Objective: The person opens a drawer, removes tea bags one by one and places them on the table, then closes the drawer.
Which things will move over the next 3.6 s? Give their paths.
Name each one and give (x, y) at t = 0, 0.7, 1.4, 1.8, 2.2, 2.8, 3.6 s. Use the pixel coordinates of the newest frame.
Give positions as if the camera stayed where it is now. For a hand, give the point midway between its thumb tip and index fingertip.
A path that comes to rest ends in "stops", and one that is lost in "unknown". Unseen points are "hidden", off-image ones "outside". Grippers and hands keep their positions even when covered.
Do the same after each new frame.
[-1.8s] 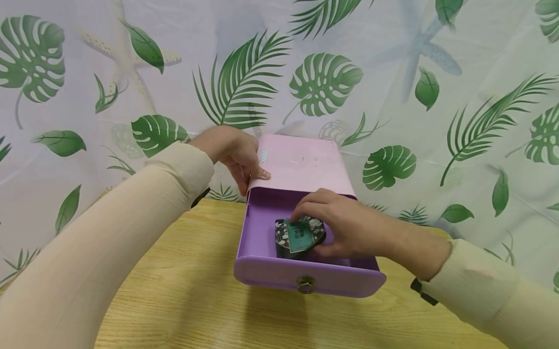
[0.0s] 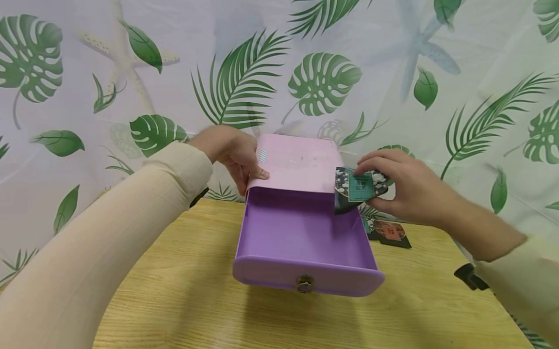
green and black tea bag: (359, 187) (389, 182) (416, 181) (426, 186) (435, 194) (440, 209) (441, 241)
right hand: (365, 188) (392, 183) (416, 184) (425, 188) (434, 194) (440, 208) (440, 238)

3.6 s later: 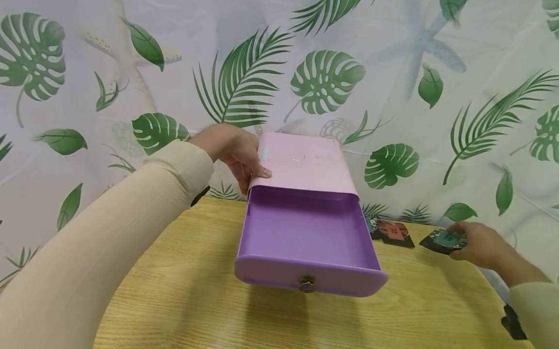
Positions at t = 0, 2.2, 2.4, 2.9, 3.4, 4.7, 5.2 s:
green and black tea bag: (445, 240) (434, 254) (433, 251) (431, 244) (428, 238) (419, 238) (423, 239)
right hand: (444, 238) (426, 263) (426, 261) (425, 254) (423, 247) (416, 221) (418, 204)

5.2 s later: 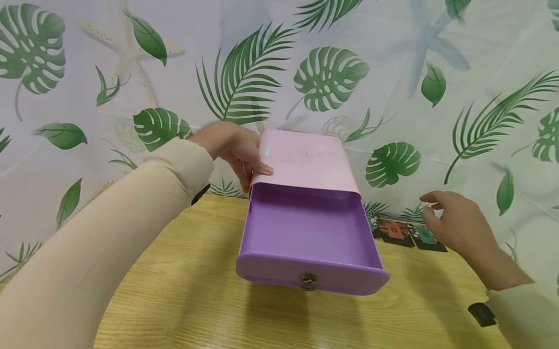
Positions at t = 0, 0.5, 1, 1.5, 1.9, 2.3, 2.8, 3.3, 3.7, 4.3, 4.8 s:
purple drawer: (310, 241) (310, 241) (310, 241) (310, 241) (310, 241) (310, 241) (310, 241) (310, 241) (308, 240) (311, 231) (309, 224)
right hand: (419, 202) (411, 194) (396, 200) (372, 230) (341, 269) (321, 289) (310, 297) (314, 298) (316, 296) (320, 283) (316, 272)

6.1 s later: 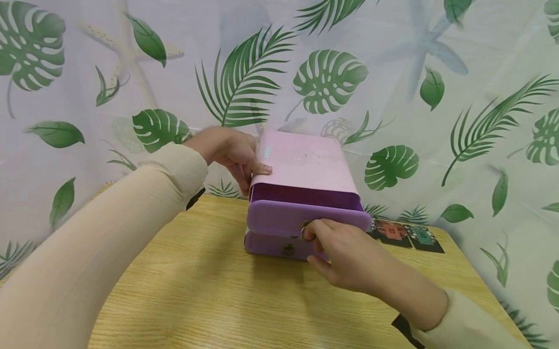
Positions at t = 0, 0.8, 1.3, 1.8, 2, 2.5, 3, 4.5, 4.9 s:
purple drawer: (308, 210) (308, 203) (307, 195) stops
light blue drawer: (293, 236) (293, 236) (293, 236) (293, 236) (293, 236) (293, 236) (301, 223) (303, 228) (303, 231)
left hand: (280, 175) (282, 173) (267, 177) (267, 199) stops
right hand: (315, 244) (313, 224) (311, 215) (313, 227) (311, 238) (306, 242) (306, 243) (307, 257) (308, 264)

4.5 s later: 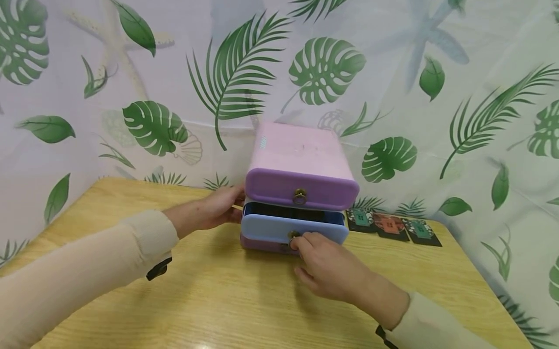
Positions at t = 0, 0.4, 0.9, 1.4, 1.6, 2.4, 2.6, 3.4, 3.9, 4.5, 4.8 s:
light blue drawer: (294, 225) (295, 228) (295, 230) (295, 233) (295, 235) (295, 238) (295, 239) (295, 245) stops
right hand: (302, 251) (303, 258) (303, 265) (303, 268) (302, 272) (305, 276) (306, 278) (307, 293) (299, 312) (312, 253) (313, 241)

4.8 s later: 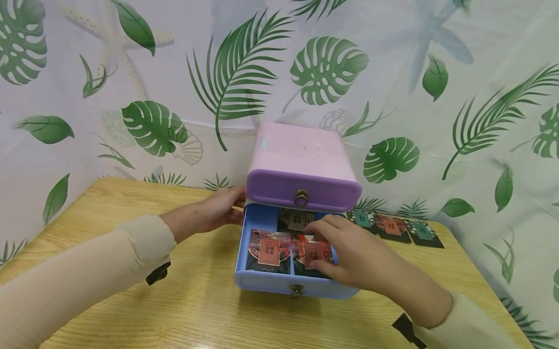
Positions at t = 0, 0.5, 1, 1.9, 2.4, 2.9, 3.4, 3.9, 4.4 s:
red and black tea bag: (313, 255) (312, 255) (312, 254) (318, 243) (349, 237) (368, 237) (375, 248) (370, 257) (363, 249)
right hand: (315, 243) (316, 249) (314, 247) (324, 238) (351, 232) (369, 232) (373, 241) (369, 250) (366, 244)

